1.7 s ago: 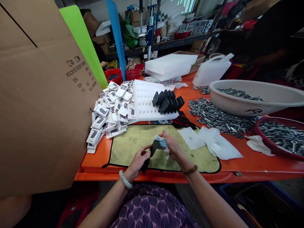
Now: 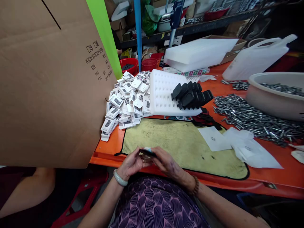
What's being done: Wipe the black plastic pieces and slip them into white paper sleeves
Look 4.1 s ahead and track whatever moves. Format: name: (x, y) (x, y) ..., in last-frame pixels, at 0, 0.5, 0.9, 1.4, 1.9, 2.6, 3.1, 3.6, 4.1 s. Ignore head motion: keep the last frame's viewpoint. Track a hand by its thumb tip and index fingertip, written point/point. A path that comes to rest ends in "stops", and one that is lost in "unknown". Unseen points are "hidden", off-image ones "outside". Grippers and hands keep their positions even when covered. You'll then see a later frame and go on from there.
blue and white wiping cloth: (148, 151) (174, 126) (175, 100) (174, 95) (185, 132) hidden hidden (148, 160) (159, 158)
black folding plastic piece: (147, 153) (131, 140) (132, 139) (131, 142) stops
black folding plastic piece: (176, 91) (176, 91) (176, 91) (178, 87) (167, 134) (163, 139) (160, 153) (150, 171) (149, 150)
left hand: (141, 146)/(146, 150) (134, 141)/(130, 142) (137, 139)/(133, 132) (161, 119)/(163, 107) (154, 122)/(168, 129) (158, 144)/(161, 143) (157, 155)/(159, 159) (151, 155)/(155, 157) (143, 147)/(142, 144)
right hand: (153, 157)/(146, 152) (169, 117)/(173, 125) (178, 91)/(181, 91) (181, 88)/(179, 88) (179, 118)/(182, 121) unknown

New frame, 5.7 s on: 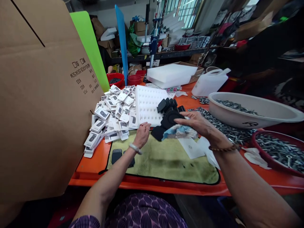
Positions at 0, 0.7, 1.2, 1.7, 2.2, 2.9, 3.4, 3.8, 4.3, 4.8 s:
blue and white wiping cloth: hidden (148, 142) (159, 164) (143, 163) (150, 169) (175, 128) (163, 113) (173, 109) (165, 141) (168, 150)
black folding plastic piece: hidden (148, 163) (150, 164) (136, 178) (141, 163) (142, 156) stops
black folding plastic piece: (161, 106) (161, 106) (161, 106) (161, 106) (161, 106) (161, 106) (161, 106) (166, 100) (150, 150) (148, 157)
left hand: (150, 126)/(154, 127) (141, 155)/(149, 161) (146, 164)/(146, 165) (142, 166)/(141, 169) (133, 156)/(136, 163) (143, 166)/(144, 155) (146, 153)/(146, 142) (148, 129)/(149, 123) (144, 146)/(153, 150) (144, 154)/(151, 158)

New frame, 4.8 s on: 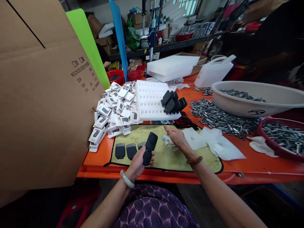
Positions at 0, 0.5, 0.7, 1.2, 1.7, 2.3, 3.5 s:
blue and white wiping cloth: (169, 141) (164, 159) (156, 169) (156, 161) (155, 154) (159, 164) (151, 175)
black folding plastic piece: (150, 148) (151, 157) (148, 161) (147, 158) (145, 156) (147, 155) (141, 153)
left hand: (145, 145)/(152, 149) (146, 153)/(154, 163) (144, 154)/(151, 157) (145, 151)/(151, 154) (138, 145)/(148, 145) (140, 146)/(151, 151) (135, 143)/(142, 146)
right hand: (163, 126)/(166, 136) (158, 145)/(157, 146) (152, 155)/(148, 155) (153, 163)/(145, 158) (151, 166)/(145, 157) (158, 149)/(153, 148) (148, 159)/(144, 154)

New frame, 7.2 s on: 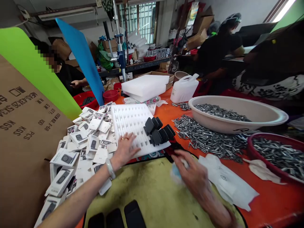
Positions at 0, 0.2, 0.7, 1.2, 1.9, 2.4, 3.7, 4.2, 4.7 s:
blue and white wiping cloth: (178, 172) (166, 159) (198, 181) outside outside outside outside (180, 158) hidden
black folding plastic piece: (156, 137) (156, 137) (169, 155) (154, 221) outside outside outside outside outside
left hand: (140, 147)/(138, 138) (145, 157)/(145, 146) (145, 155)/(147, 152) (143, 215)/(153, 226) outside outside outside/(139, 223) outside/(150, 225) (136, 164)/(138, 153)
right hand: (173, 158)/(173, 154) (160, 141)/(164, 144) (180, 148)/(187, 155) outside outside/(150, 207) outside (148, 224)/(148, 211) (168, 145)/(171, 146) (163, 140)/(165, 145)

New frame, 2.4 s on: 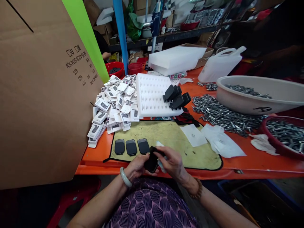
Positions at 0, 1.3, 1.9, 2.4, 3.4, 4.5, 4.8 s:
blue and white wiping cloth: (161, 163) (160, 155) (191, 114) hidden (170, 135) (162, 151) (161, 155)
black folding plastic piece: (153, 159) (152, 147) (154, 145) stops
black folding plastic piece: (177, 102) (177, 102) (177, 102) (177, 101) (160, 148) (151, 158) (149, 161)
left hand: (151, 153)/(155, 159) (148, 158)/(150, 144) (152, 158)/(156, 148) (153, 115)/(156, 110) (157, 140)/(163, 146) (148, 146)/(154, 151) (149, 150)/(153, 152)
right hand: (156, 152)/(153, 150) (155, 147)/(156, 143) (184, 103)/(186, 106) (180, 101)/(181, 105) (157, 137)/(154, 141) (156, 160)/(146, 152) (156, 164)/(146, 156)

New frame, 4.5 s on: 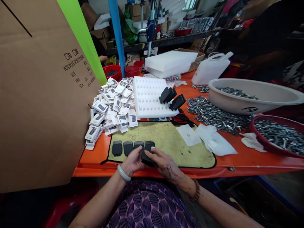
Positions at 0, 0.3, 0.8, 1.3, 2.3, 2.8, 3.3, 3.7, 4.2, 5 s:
blue and white wiping cloth: (159, 150) (157, 154) (177, 159) (192, 135) (167, 103) (170, 124) (168, 135) (162, 133) (165, 153) (153, 146)
black folding plastic piece: (148, 158) (146, 162) (166, 146) (162, 151) stops
black folding plastic piece: (164, 94) (164, 94) (164, 94) (164, 94) (164, 94) (159, 114) (151, 141) (151, 144) (155, 146) (146, 153)
left hand: (145, 146)/(151, 152) (146, 151)/(149, 152) (156, 149)/(155, 145) (164, 161)/(165, 149) (148, 116)/(149, 107) (146, 109)/(148, 110) (146, 131)/(155, 138) (150, 139)/(155, 143) (150, 146)/(155, 149) (142, 142)/(146, 145)
right hand: (153, 159)/(143, 153) (153, 164)/(143, 156) (168, 145)/(169, 145) (182, 124)/(181, 125) (166, 94)/(168, 97) (166, 110)/(166, 115) (152, 134)/(150, 134) (160, 122)/(160, 128) (155, 139)/(154, 139) (148, 159)/(143, 147)

